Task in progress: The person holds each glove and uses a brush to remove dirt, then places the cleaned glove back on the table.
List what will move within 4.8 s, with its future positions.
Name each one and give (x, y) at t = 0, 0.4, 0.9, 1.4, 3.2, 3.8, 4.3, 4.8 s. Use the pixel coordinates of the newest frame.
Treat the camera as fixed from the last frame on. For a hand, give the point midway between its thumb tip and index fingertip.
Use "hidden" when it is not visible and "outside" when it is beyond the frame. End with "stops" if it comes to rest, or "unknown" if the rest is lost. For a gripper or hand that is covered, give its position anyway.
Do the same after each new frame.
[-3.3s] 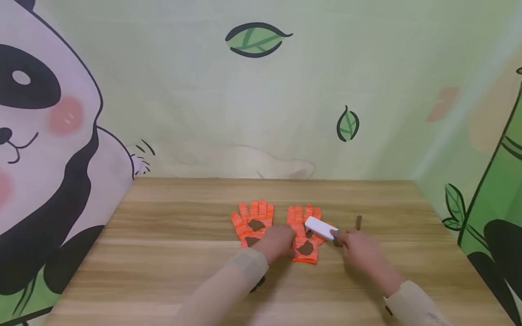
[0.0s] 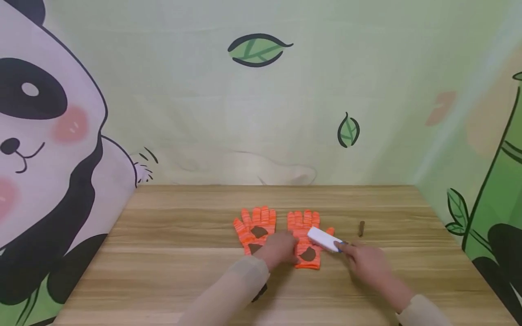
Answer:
white brush with blue handle: (327, 241) (327, 232) (372, 235) (325, 253) (318, 251) (315, 257) stops
left hand: (289, 251) (290, 251) (292, 245) (293, 260) (288, 265) unknown
right hand: (331, 242) (333, 238) (368, 240) (331, 255) (323, 255) stops

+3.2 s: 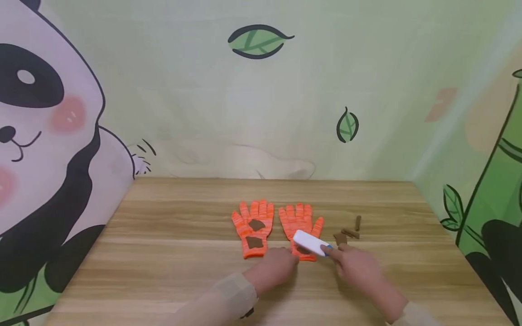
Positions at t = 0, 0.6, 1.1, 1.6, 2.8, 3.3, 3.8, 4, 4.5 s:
white brush with blue handle: (315, 244) (312, 251) (312, 253) (313, 250) (334, 248) (334, 246) (331, 245) (315, 247) (321, 240)
right hand: (319, 249) (320, 253) (320, 254) (320, 253) (334, 253) (333, 249) (333, 248) (324, 249) (326, 244)

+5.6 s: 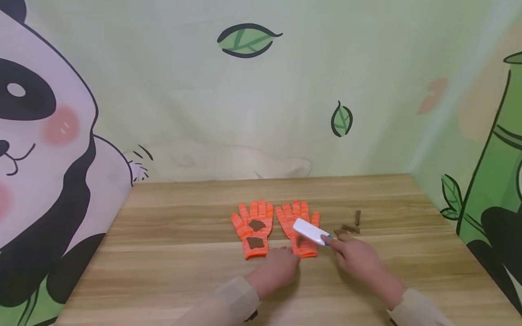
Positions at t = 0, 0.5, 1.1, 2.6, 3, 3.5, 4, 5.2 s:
white brush with blue handle: (315, 234) (323, 237) (335, 232) (352, 245) (351, 248) (354, 236) (336, 228) (261, 221)
brown dirt piece: (299, 241) (302, 244) (318, 240) hidden hidden (345, 248) stops
left hand: (288, 259) (290, 258) (289, 258) (294, 253) (296, 250) (284, 239) (247, 239) (246, 235)
right hand: (321, 239) (326, 243) (337, 240) (352, 249) (352, 251) (354, 242) (336, 234) (265, 222)

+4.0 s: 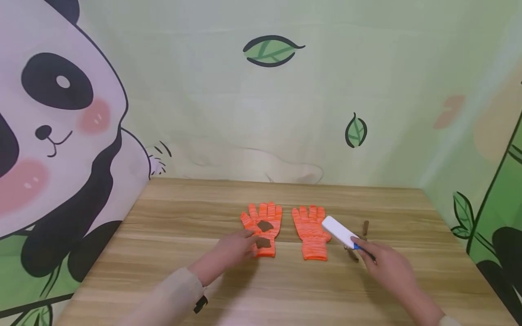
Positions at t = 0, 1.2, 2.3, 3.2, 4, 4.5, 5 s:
white brush with blue handle: (343, 235) (270, 222) (277, 228) (276, 228) (277, 221) (286, 229) (281, 231)
right hand: (344, 240) (274, 224) (280, 227) (280, 228) (280, 225) (286, 229) (282, 231)

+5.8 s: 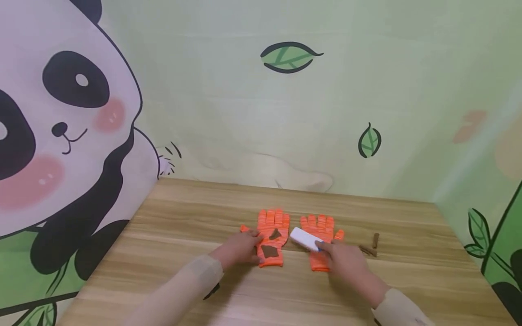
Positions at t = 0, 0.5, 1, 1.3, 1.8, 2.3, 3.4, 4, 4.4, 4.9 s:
white brush with blue handle: (309, 241) (278, 233) (269, 226) (292, 230) (283, 235) (281, 229) (310, 243) (281, 245) (281, 254) (276, 251)
brown dirt piece: (275, 235) (275, 235) (275, 235) (274, 235) (274, 236) (273, 237) (295, 246) stops
left hand: (260, 242) (259, 242) (261, 241) (262, 240) (264, 242) (264, 242) (262, 242) (253, 258) stops
right hand: (306, 240) (281, 235) (277, 231) (295, 234) (289, 237) (287, 234) (308, 245) (287, 247) (285, 254) (280, 253)

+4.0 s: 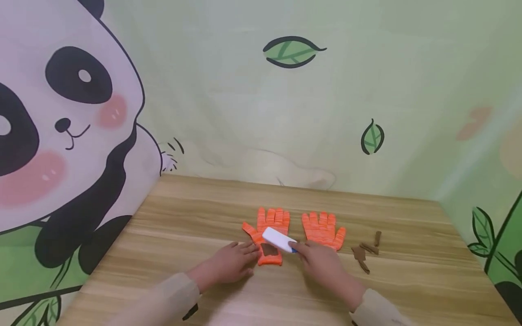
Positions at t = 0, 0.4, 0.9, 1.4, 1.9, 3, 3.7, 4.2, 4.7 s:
white brush with blue handle: (282, 242) (282, 252) (277, 248) (272, 247) (280, 245) (307, 254) (322, 243) (324, 239) (320, 242)
brown dirt piece: (270, 250) hidden hidden hidden (273, 254) (285, 255) (297, 252) stops
right hand: (288, 244) (286, 251) (281, 250) (278, 249) (285, 249) (306, 254) (323, 247) stops

